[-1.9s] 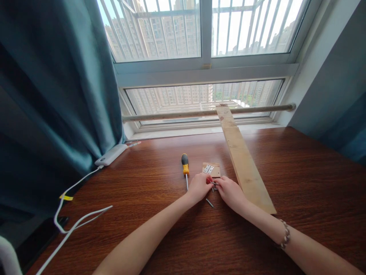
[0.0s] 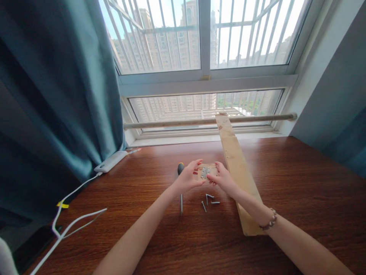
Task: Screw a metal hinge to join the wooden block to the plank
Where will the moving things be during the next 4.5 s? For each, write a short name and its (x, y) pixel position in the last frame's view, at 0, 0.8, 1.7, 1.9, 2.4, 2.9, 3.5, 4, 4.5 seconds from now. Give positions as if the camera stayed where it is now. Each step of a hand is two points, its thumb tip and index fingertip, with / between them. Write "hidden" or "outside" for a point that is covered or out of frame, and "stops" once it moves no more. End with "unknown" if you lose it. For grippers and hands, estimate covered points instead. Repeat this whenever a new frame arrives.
small wooden block: (207, 172) (217, 157) stops
metal hinge: (205, 173) (222, 154) (220, 156) (221, 156) (223, 154) stops
left hand: (205, 182)/(203, 160) (220, 155)/(218, 153) (220, 157)/(217, 152) (221, 157)/(217, 152) (219, 156)/(216, 152) (224, 158)/(221, 155) stops
right hand: (207, 174)/(212, 163) (227, 153)/(229, 150) (226, 157)/(222, 155) (226, 159)/(221, 157) (227, 159)/(223, 154) (227, 159)/(223, 155) (226, 172)/(223, 176) (218, 204)/(213, 205) (223, 193)/(219, 193)

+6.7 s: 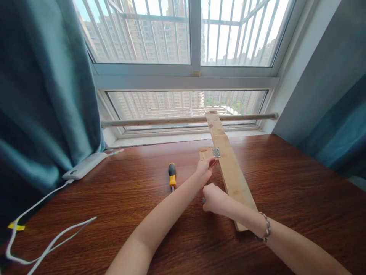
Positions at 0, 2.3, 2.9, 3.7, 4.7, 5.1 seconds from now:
black and yellow screwdriver: (172, 180) (201, 137) (244, 131) (239, 133) stops
bunch of silver screws: (204, 201) hidden (246, 172) stops
right hand: (210, 205)/(209, 202) (197, 134)/(200, 137) (239, 128)/(244, 130) (232, 131)/(236, 133) (239, 135)/(239, 128) (234, 131)/(240, 136)

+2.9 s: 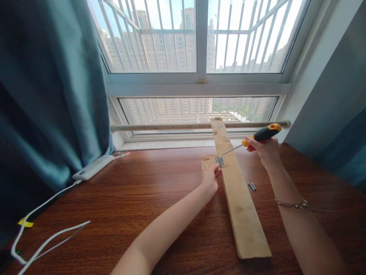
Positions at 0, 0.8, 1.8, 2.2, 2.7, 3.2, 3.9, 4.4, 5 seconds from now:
black and yellow screwdriver: (250, 141) (244, 144) (243, 143) (244, 145) (243, 143) (266, 142) (256, 171) stops
right hand: (245, 137)/(250, 139) (237, 141)/(241, 143) (244, 146)/(244, 137) (239, 141)/(245, 147) (242, 145)/(245, 141) (265, 133)/(265, 137) (251, 168)/(254, 165) stops

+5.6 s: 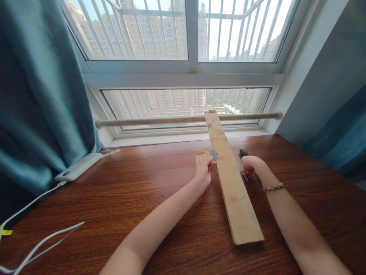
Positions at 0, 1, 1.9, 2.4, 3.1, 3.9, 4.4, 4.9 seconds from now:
black and yellow screwdriver: (245, 157) (245, 157) (245, 157) (245, 157) (245, 157) (243, 145) (241, 135) (238, 136)
right hand: (247, 174)/(244, 173) (216, 151)/(215, 154) (212, 148)/(214, 153) (213, 151)/(209, 153) (233, 146)/(235, 146) unknown

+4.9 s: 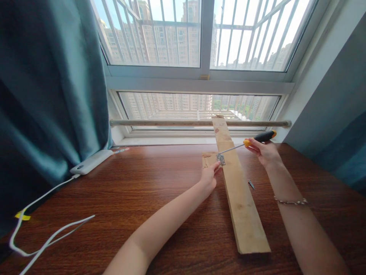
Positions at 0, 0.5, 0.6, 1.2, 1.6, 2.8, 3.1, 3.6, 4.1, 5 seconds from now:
black and yellow screwdriver: (249, 142) (252, 141) (252, 140) (248, 141) (248, 141) (247, 138) (244, 140) (242, 143) stops
right hand: (249, 139)/(253, 139) (253, 133)/(258, 135) (254, 133)/(258, 136) (247, 136)/(252, 139) (245, 137)/(253, 138) (246, 140)/(251, 135) (243, 141)/(253, 136) (240, 142)/(248, 136) (238, 142)/(246, 138) (237, 142)/(249, 140)

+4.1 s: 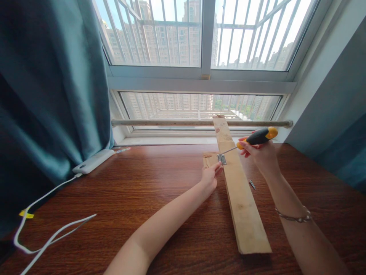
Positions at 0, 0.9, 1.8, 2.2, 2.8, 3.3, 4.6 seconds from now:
right hand: (239, 142)/(247, 138) (238, 142)/(250, 140) (237, 147)/(239, 142) (236, 143)/(246, 143) (241, 144)/(241, 139) (238, 141)/(242, 138) unknown

